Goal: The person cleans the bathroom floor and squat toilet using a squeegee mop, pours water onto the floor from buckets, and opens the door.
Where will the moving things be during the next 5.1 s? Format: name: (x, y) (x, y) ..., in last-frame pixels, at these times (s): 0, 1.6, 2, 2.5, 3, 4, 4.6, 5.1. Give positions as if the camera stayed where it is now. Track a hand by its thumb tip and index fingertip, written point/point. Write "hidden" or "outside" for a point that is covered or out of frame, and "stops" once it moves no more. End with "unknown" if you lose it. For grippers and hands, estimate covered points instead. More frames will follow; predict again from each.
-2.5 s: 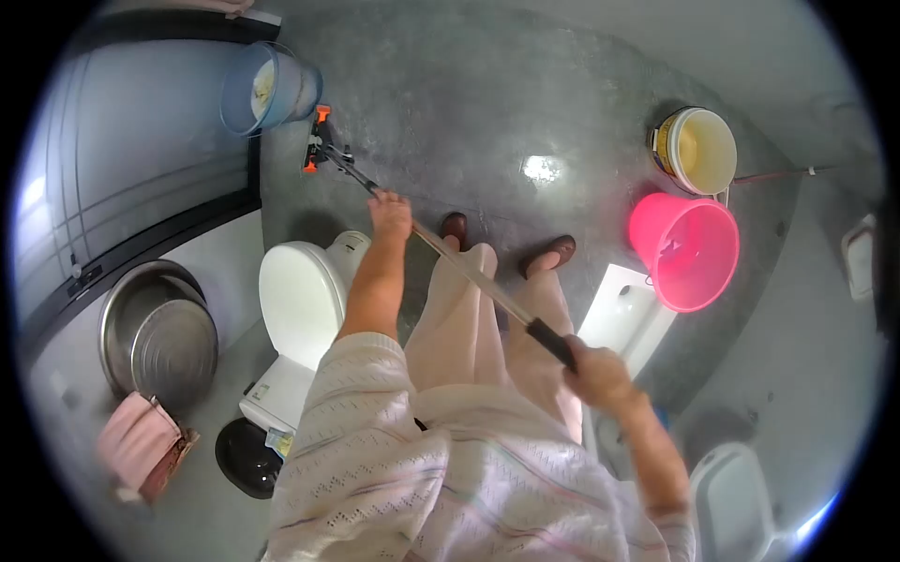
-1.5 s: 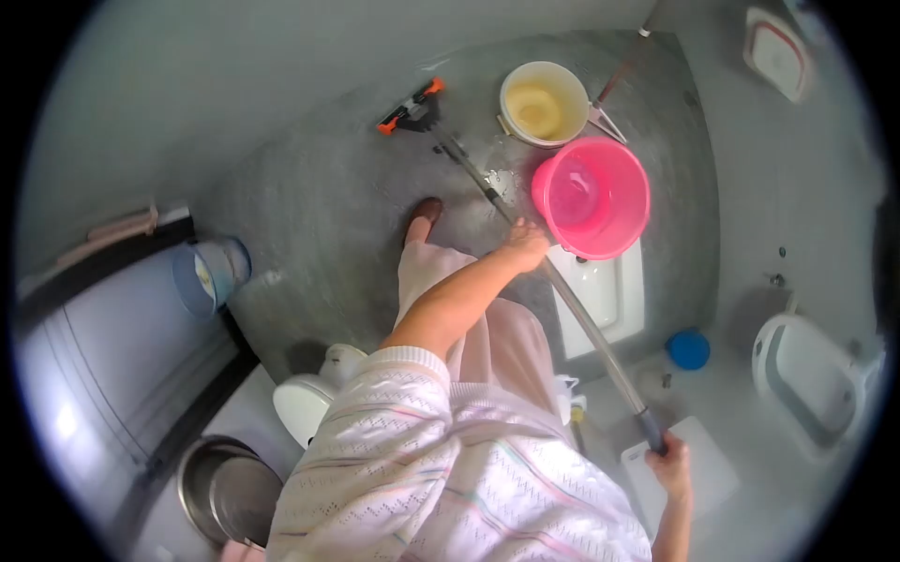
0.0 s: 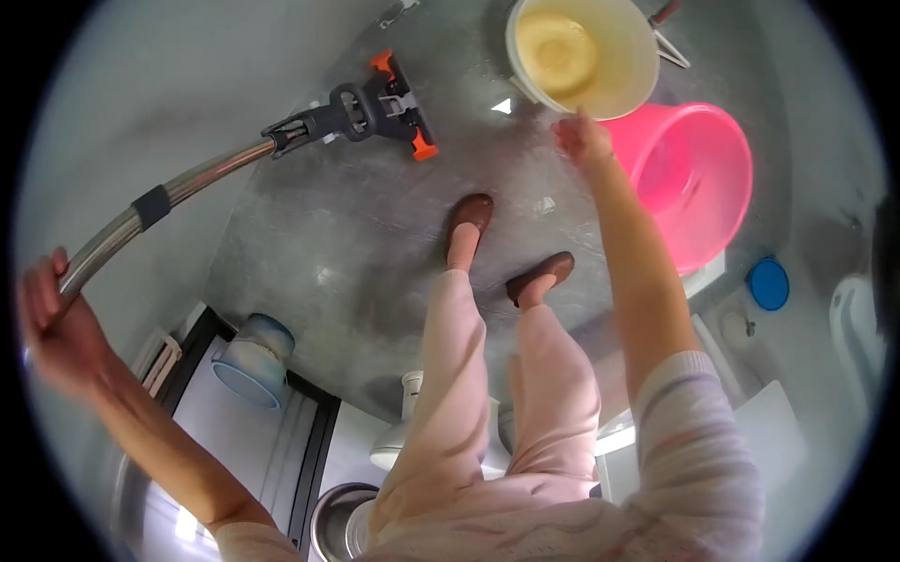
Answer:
sponge mop with metal pole and black-orange head: (267, 145) (141, 338) outside hidden hidden (619, 388) (557, 476) (551, 437)
white bucket with yellow label: (581, 53) (343, 232) stops
right hand: (576, 107)/(567, 116) (544, 307)/(540, 272) unknown

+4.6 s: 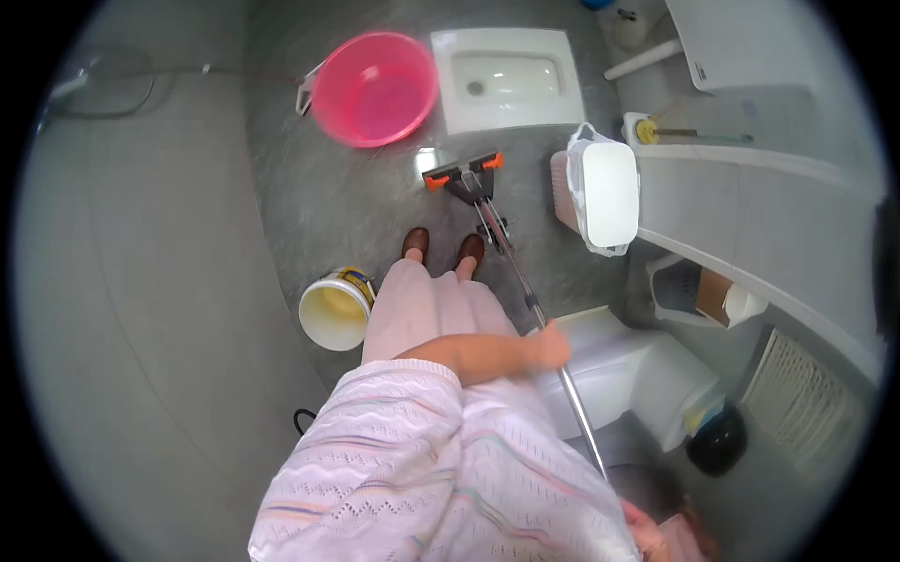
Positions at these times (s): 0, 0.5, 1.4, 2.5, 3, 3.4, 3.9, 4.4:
sponge mop with metal pole and black-orange head: (527, 292) (515, 278) (519, 130) (587, 95) (561, 130) (515, 163) (469, 151) (445, 170)
left hand: (549, 361)/(549, 361) (520, 337)/(516, 335) (528, 178)/(527, 176) (573, 144)/(575, 144) (523, 174)/(529, 174) (465, 199)/(472, 199) (476, 148)/(481, 154) (371, 218)/(376, 216)
right hand: (614, 524)/(611, 502) (553, 492)/(553, 475) (586, 346)/(581, 339) (554, 228)/(553, 225) (458, 249)/(458, 249) (369, 272)/(372, 269) (379, 177)/(383, 178) (262, 291)/(264, 291)

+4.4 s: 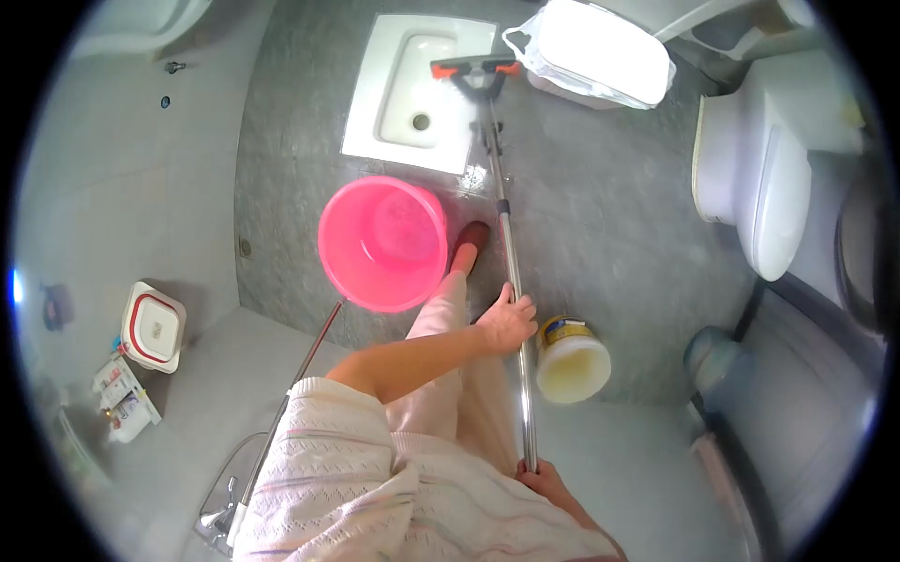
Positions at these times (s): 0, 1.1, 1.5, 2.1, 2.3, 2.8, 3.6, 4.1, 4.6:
sponge mop with metal pole and black-orange head: (508, 232) (534, 258) (555, 200) (437, 146) (422, 153) (447, 166) (415, 158) (355, 253) (391, 185)
left hand: (518, 335)/(519, 329) (566, 379)/(566, 376) (585, 289)/(585, 288) (437, 320)/(469, 323) (424, 347)/(435, 334) (425, 334)/(431, 313) (379, 340)/(380, 313) (320, 496)/(319, 470) (388, 374)/(388, 342)
right hand: (519, 474)/(520, 471) (600, 519)/(600, 519) (628, 445)/(628, 446) (440, 299)/(440, 297) (431, 175)/(438, 177) (458, 136)/(459, 135) (437, 133)/(437, 138) (375, 272)/(375, 280) (409, 154)/(412, 156)

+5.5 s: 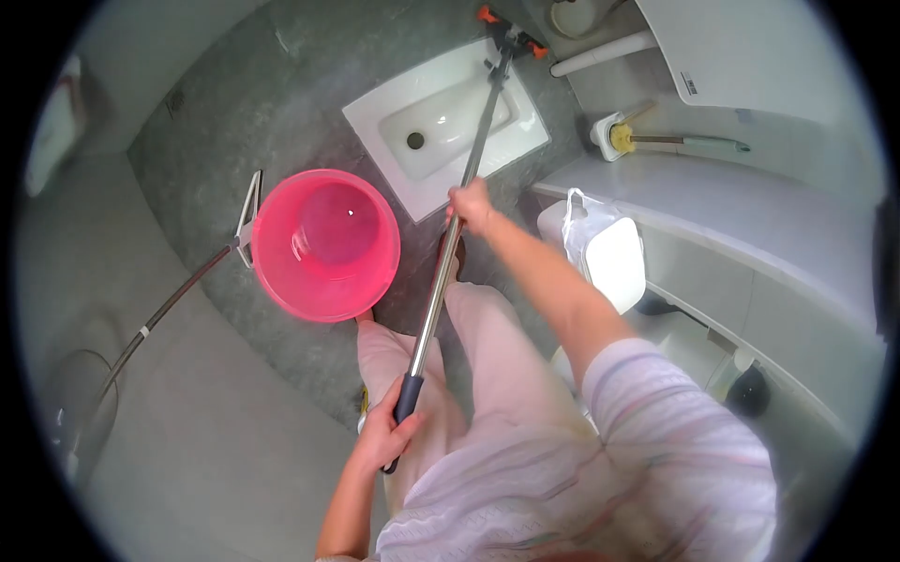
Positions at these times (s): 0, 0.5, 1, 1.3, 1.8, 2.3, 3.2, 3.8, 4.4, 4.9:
sponge mop with metal pole and black-orange head: (471, 169) (389, 306) (371, 219) (517, 194) (516, 161) (389, 121) (566, 190) (503, 209) (575, 257) (588, 272)
left hand: (420, 419)/(408, 378) (316, 534)/(299, 503) (409, 434)/(390, 391) (539, 373)/(542, 351) (540, 237)/(549, 225) (359, 116)/(369, 111) (594, 279)/(602, 266) (530, 267)/(531, 261) (603, 321)/(608, 310) (504, 139)/(476, 133)
right hand: (450, 192)/(458, 189) (354, 342)/(356, 344) (372, 247)/(388, 208) (559, 335)/(554, 317) (623, 396)/(614, 386) (480, 248)/(486, 253) (668, 435)/(674, 420) (632, 429)/(634, 414) (674, 413)/(663, 403) (692, 513)/(687, 495)

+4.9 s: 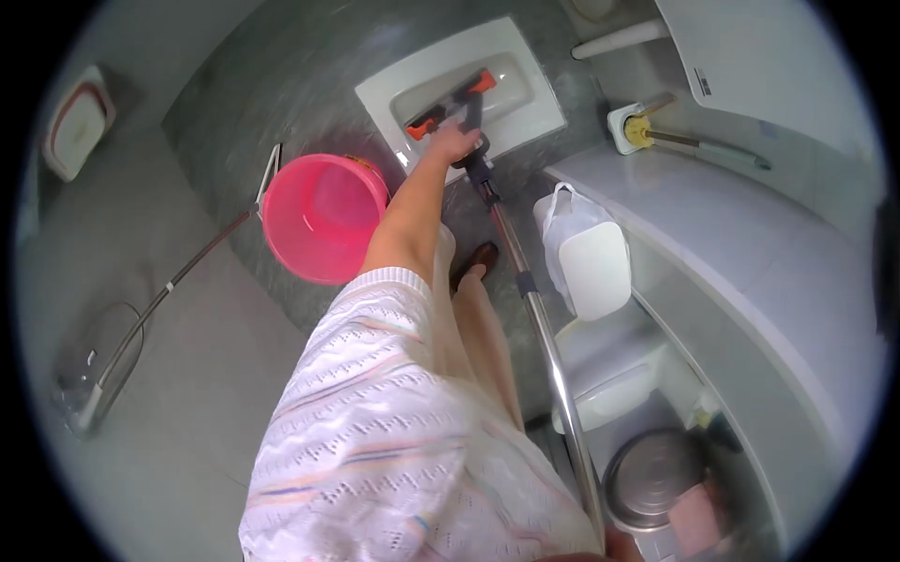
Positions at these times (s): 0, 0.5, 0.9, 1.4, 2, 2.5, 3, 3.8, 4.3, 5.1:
sponge mop with metal pole and black-orange head: (525, 281) (515, 253) (510, 267) (518, 265) (506, 228) (505, 228) (509, 241) (508, 239) (508, 238) (486, 229)
pink plastic bucket: (323, 218) (323, 218) (323, 218) (323, 218) (328, 216) (333, 213) (379, 152) (393, 146) (390, 147) (325, 215)
left hand: (480, 133)/(458, 124) (487, 157)/(477, 167) (508, 204)/(499, 208) (458, 153)/(444, 138) (318, 275)/(303, 273) (297, 258)/(297, 260) (357, 177)/(353, 183) (386, 151)/(379, 155) (375, 158)/(371, 162) (289, 265)/(289, 262)
right hand: (586, 544)/(593, 524) (557, 480)/(556, 470) (547, 459)/(548, 448) (575, 477)/(575, 465) (565, 394)/(563, 380) (542, 395)/(545, 395) (545, 395)/(548, 393) (541, 394)/(545, 391) (539, 396)/(539, 393) (520, 407)/(514, 379)

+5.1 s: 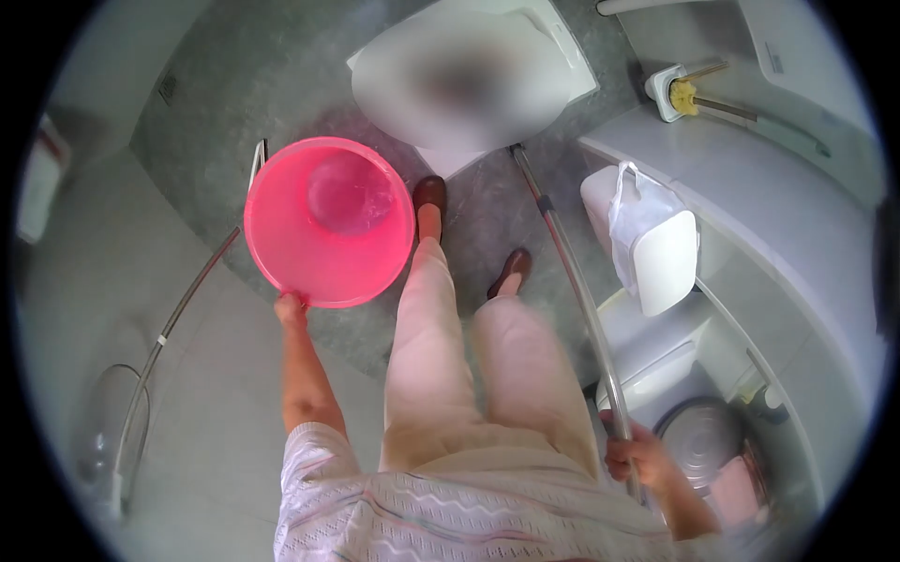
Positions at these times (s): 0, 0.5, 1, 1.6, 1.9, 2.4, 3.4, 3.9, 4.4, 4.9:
sponge mop with metal pole and black-orange head: (555, 232) (618, 351) (629, 324) (626, 327) (623, 323) (611, 290) (576, 236) (598, 226) (599, 230) (604, 261)
pink plastic bucket: (330, 222) (337, 243) (337, 243) (337, 243) (337, 243) (337, 243) (338, 190) (425, 106) (428, 102) (369, 160)
left hand: (296, 288)/(294, 283) (590, 335)/(582, 321) (628, 303)/(614, 276) (627, 310)/(613, 285) (629, 310)/(611, 283) (629, 291)/(603, 264) (338, 272)/(344, 275) (398, 141)/(386, 147) (370, 124)/(364, 134) (306, 213)/(307, 218)
right hand: (618, 452)/(605, 416) (650, 501)/(653, 456) (656, 500)/(664, 451) (650, 510)/(658, 462) (651, 511)/(658, 461) (655, 500)/(662, 449) (627, 419)/(612, 410) (643, 413)/(627, 406) (639, 418)/(623, 409) (638, 418)/(623, 409)

